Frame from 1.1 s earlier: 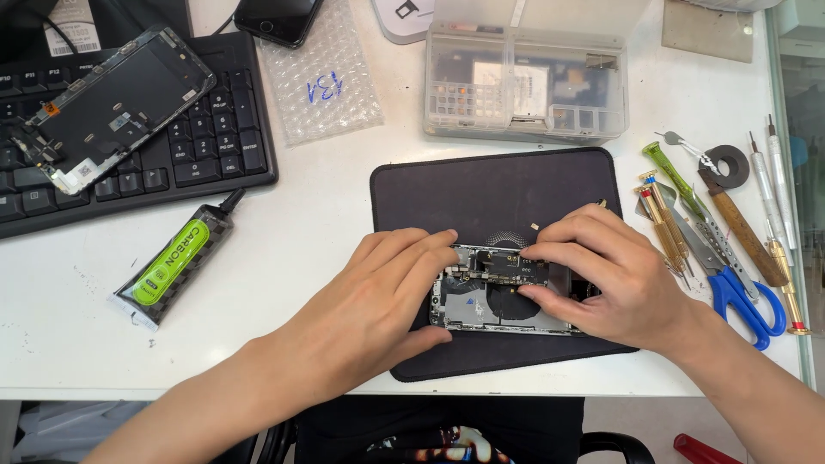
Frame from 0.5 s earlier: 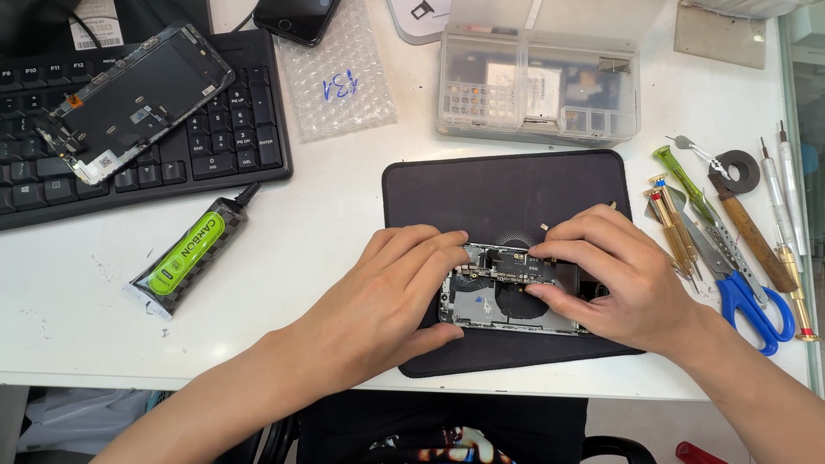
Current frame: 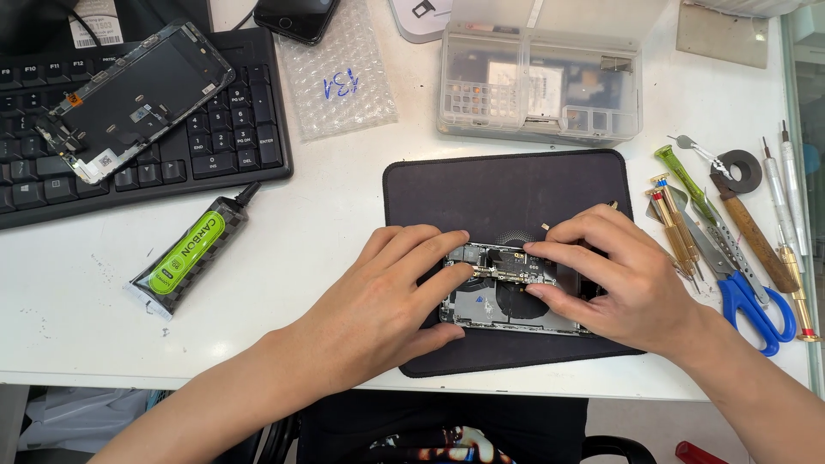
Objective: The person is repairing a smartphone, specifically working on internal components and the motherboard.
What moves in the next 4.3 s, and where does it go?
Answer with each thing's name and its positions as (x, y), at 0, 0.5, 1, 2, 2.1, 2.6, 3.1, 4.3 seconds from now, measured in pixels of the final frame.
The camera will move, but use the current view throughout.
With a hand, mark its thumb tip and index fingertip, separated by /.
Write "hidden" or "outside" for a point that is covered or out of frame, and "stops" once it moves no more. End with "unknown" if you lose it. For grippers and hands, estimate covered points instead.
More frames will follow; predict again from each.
left hand: (453, 338)/(467, 272) (455, 337)/(470, 277) (454, 337)/(469, 276) (455, 336)/(465, 225) (455, 336)/(466, 224) (452, 337)/(466, 234) (453, 336)/(465, 271) (448, 272)/(455, 273)

